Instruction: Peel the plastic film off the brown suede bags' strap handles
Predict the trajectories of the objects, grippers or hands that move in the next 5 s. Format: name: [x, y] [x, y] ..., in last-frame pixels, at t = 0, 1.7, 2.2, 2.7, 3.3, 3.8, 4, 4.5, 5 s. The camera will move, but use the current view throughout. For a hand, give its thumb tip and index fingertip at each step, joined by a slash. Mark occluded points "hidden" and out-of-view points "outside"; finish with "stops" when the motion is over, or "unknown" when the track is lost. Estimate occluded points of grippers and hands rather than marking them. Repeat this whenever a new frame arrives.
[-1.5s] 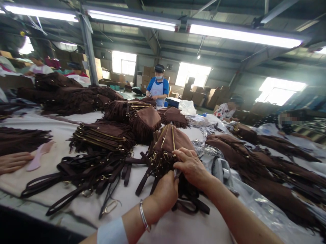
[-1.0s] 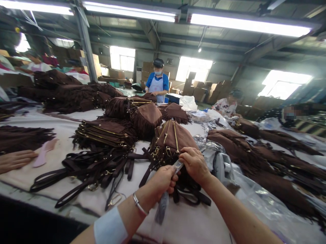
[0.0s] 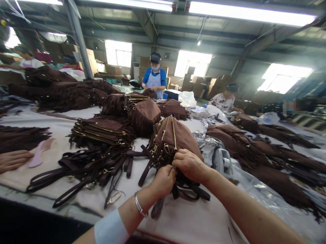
long clear plastic strap sleeve: [160, 202] [176, 165] [176, 164] [175, 169] [175, 165] [173, 166] stops
left hand: [176, 168]/[176, 175] [179, 166]/[176, 172] [180, 166]/[177, 173] [178, 167]/[178, 175] [172, 171]/[173, 175] [170, 170]/[171, 174] [171, 172]/[172, 175] [170, 172]/[169, 167] [169, 173]/[170, 174]
right hand: [175, 167]/[176, 169] [237, 168]/[234, 173] [236, 181]/[233, 185] [227, 186]/[229, 195] [173, 166]/[178, 173] [174, 170]/[177, 175] [173, 169]/[177, 176] [172, 170]/[175, 172] [171, 170]/[176, 174]

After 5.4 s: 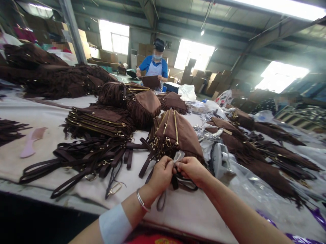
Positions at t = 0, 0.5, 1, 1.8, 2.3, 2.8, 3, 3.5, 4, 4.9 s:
long clear plastic strap sleeve: [176, 161] [161, 190] [161, 193] [185, 200] [184, 200] [181, 197] [178, 196] [181, 200] [188, 196] [186, 178]
left hand: [174, 162]/[174, 165] [174, 164]/[173, 167] [177, 169]/[176, 175] [180, 169]/[181, 173] [179, 171]/[180, 176] [181, 176]/[184, 182] [182, 182]/[189, 178] [194, 164]/[193, 169] [190, 146]/[190, 154] [177, 154]/[177, 151]
right hand: [174, 164]/[178, 169] [177, 166]/[180, 172] [177, 166]/[175, 168] [185, 172]/[181, 175] [182, 173]/[182, 182] [184, 175]/[184, 184] [184, 175]/[184, 183] [184, 179]/[179, 183] [188, 190]/[183, 196] [195, 202]/[195, 192]

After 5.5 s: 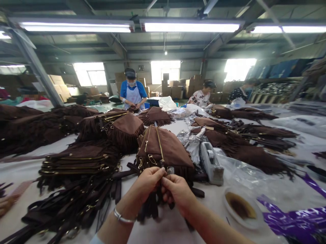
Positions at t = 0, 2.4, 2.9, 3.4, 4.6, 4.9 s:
long clear plastic strap sleeve: [171, 173] [182, 201] stops
small clear plastic film piece: hidden hidden [247, 177] [256, 181] [174, 194] [172, 197]

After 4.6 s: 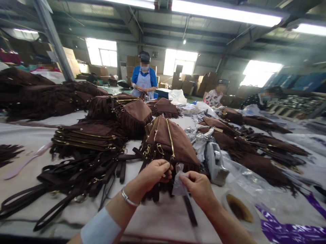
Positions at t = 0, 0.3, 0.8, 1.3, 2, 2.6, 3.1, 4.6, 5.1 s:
small clear plastic film piece: [179, 185] [177, 187] [176, 183] [172, 184] [168, 165] [169, 157] [168, 158] [172, 159] [171, 160]
left hand: [174, 163]/[173, 170] [180, 165]/[177, 171] [181, 168]/[179, 171] [172, 172]/[169, 177] [171, 156]/[170, 165] [171, 155]/[171, 163] [170, 158]/[172, 161] [174, 160]/[171, 168] [173, 160]/[171, 168]
right hand: [179, 175]/[181, 184] [176, 182]/[178, 190] [174, 183]/[177, 192] [173, 170]/[174, 180] [171, 162]/[173, 171] [174, 158]/[171, 160] [171, 156]/[168, 157] [229, 161]/[227, 163] [175, 156]/[170, 156]

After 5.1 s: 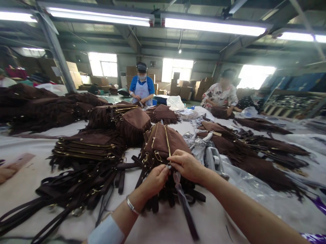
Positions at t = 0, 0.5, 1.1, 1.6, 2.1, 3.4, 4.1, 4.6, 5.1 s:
brown suede fringed bag: [177, 142] [177, 142] [177, 142] [177, 142] [177, 142] [163, 145] [165, 150] [164, 146] [160, 145]
long clear plastic strap sleeve: [183, 199] [183, 199] [183, 199] [183, 199] [183, 199] [183, 199] [174, 197] [171, 202] [171, 202]
small clear plastic film piece: [169, 167] [167, 165] [169, 165] [169, 164] [170, 164] [166, 167] [162, 163] stops
left hand: [170, 167]/[168, 175] [170, 167]/[168, 174] [171, 165]/[169, 174] [172, 165]/[171, 173] [172, 165]/[171, 172] [163, 172]/[165, 175] [163, 163]/[163, 172] [161, 170]/[164, 172] [162, 170]/[164, 169]
right hand: [172, 163]/[167, 163] [170, 165]/[166, 166] [207, 152]/[204, 152] [223, 168]/[223, 171] [225, 182]/[226, 185] [166, 165]/[172, 171] [172, 174]/[174, 175] [164, 166]/[167, 170] [162, 166]/[167, 170]

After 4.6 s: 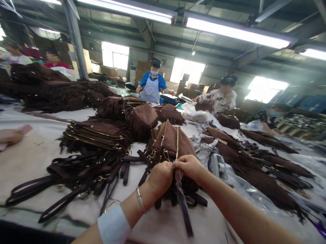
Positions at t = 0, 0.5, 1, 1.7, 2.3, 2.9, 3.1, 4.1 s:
brown suede fringed bag: [185, 145] [184, 144] [185, 147] [186, 148] [186, 145] [187, 147] [187, 148] [191, 157]
long clear plastic strap sleeve: [182, 197] [182, 197] [182, 197] [182, 197] [182, 197] [182, 197] [182, 197] [190, 197]
left hand: [170, 169]/[172, 171] [171, 169]/[173, 168] [173, 167]/[174, 174] [175, 170]/[174, 173] [172, 169]/[172, 173] [171, 170]/[167, 174] [174, 172]/[173, 177] [183, 166]/[179, 174]
right hand: [174, 164]/[177, 169] [172, 164]/[177, 169] [177, 169]/[176, 169] [177, 168]/[178, 171] [177, 169]/[175, 169] [171, 170]/[172, 171] [180, 173]/[176, 163] [190, 201]/[185, 200]

